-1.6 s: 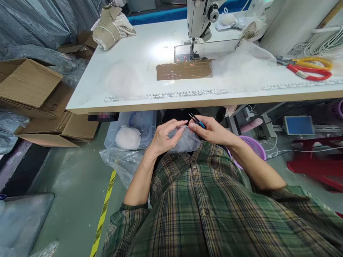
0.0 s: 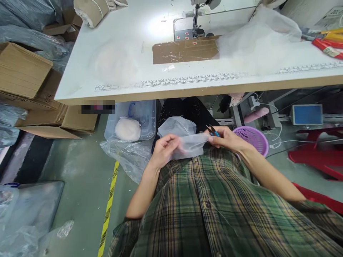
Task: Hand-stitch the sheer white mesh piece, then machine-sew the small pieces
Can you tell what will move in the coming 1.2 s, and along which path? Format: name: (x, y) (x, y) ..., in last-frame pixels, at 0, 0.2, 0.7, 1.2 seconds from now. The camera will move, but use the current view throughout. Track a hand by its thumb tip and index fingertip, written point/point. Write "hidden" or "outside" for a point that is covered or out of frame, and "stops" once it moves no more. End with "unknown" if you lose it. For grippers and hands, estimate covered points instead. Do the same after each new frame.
blue-handled thread snips: (213, 131) (206, 123) (197, 118) (197, 116)
rounded sheer white mesh piece: (185, 138) (184, 137) (178, 130) (178, 130)
left hand: (180, 142)/(178, 144) (183, 126)/(181, 132) (166, 124)/(159, 123) unknown
right hand: (207, 140)/(204, 141) (197, 130)/(193, 131) (189, 120)/(189, 123) (192, 115)/(191, 117)

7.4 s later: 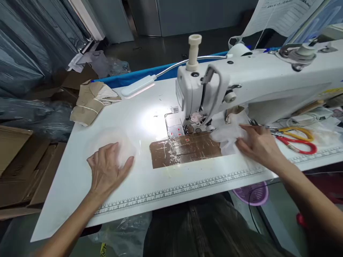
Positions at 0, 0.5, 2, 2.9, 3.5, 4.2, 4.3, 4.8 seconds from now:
large crumpled sheer white mesh: (235, 137) (249, 140) stops
left hand: (130, 159)/(121, 143) (156, 154)/(156, 148) (180, 132)/(181, 134) (177, 128)/(176, 128) (184, 138)/(179, 132) (177, 127)/(182, 126) stops
right hand: (238, 139)/(239, 128) (198, 142)/(194, 141) (207, 132)/(203, 132) (208, 132)/(204, 131) (207, 132)/(204, 132) (207, 132)/(204, 132) (208, 132)/(204, 132) (210, 126)/(209, 126)

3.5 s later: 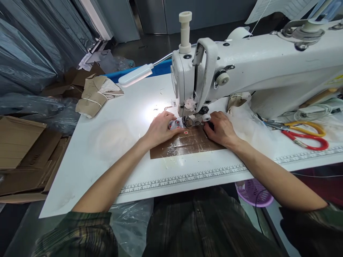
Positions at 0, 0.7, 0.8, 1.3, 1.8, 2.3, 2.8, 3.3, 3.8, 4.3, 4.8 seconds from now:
small sheer white mesh panel: hidden hidden hidden hidden hidden hidden (121, 147) (183, 144) (178, 144) (174, 143) (161, 136)
left hand: (182, 130)/(177, 125) (176, 120)/(181, 118) (175, 119)/(181, 118) (174, 118)/(179, 117) (173, 113)/(173, 115) (136, 110)/(136, 109) (113, 138)/(116, 141) (180, 143)/(183, 142) (175, 137)/(175, 139) (139, 126)/(141, 121) (157, 118)/(155, 112)
right hand: (206, 125)/(203, 125) (206, 125)/(203, 125) (207, 124)/(203, 125) (208, 118)/(207, 118) (207, 115)/(208, 118) (206, 122)/(206, 121) (202, 143)/(200, 139) (202, 140)/(195, 137) (190, 136)/(184, 135) (183, 137)/(185, 139) (157, 128)/(161, 123)

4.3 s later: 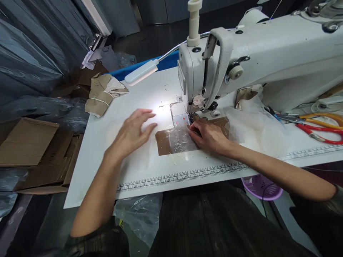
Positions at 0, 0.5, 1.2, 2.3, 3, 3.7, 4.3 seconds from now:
small sheer white mesh panel: (181, 138) (168, 132) (154, 121) (156, 130) (186, 145) (190, 139) (187, 141)
left hand: (146, 124)/(148, 118) (164, 115)/(161, 109) (148, 105)/(145, 101) (138, 100)/(133, 101) (189, 127)/(179, 126) (192, 137)/(191, 130) (190, 136)/(191, 132)
right hand: (190, 133)/(192, 134) (164, 125)/(168, 119) (154, 104)/(156, 105) (156, 110)/(156, 106) (193, 141)/(188, 137) (193, 129)/(196, 130) (194, 135)/(192, 135)

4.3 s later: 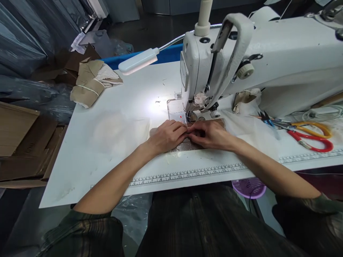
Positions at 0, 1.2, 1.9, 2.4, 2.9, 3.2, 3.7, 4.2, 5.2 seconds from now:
blue-handled thread snips: (269, 121) (269, 121) (269, 121) (272, 123) (279, 128) stops
small sheer white mesh panel: (183, 141) (176, 127) (176, 127) (176, 127) (176, 127) (177, 132) (181, 131) (185, 134) (185, 134)
large crumpled sheer white mesh: (251, 131) (251, 131) (248, 133) (233, 116) hidden hidden hidden hidden hidden
left hand: (187, 136)/(188, 132) (216, 156)/(221, 154) (241, 123)/(240, 126) (218, 109)/(225, 106) (218, 131)/(236, 107) (180, 147)/(190, 137) (180, 142)/(186, 137) (186, 139)/(186, 140) (183, 142)/(187, 139)

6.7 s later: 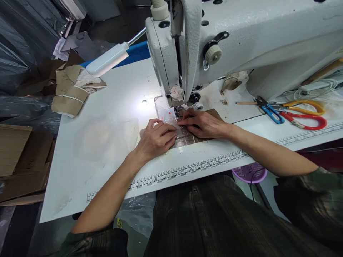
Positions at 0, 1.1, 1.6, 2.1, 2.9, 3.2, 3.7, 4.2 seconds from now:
left hand: (174, 136)/(177, 138) (171, 128)/(172, 126) (173, 130)/(176, 125) (173, 124)/(176, 116) stops
right hand: (188, 127)/(177, 127) (186, 135)/(177, 135) (187, 135)/(178, 135) (185, 128)/(179, 128) stops

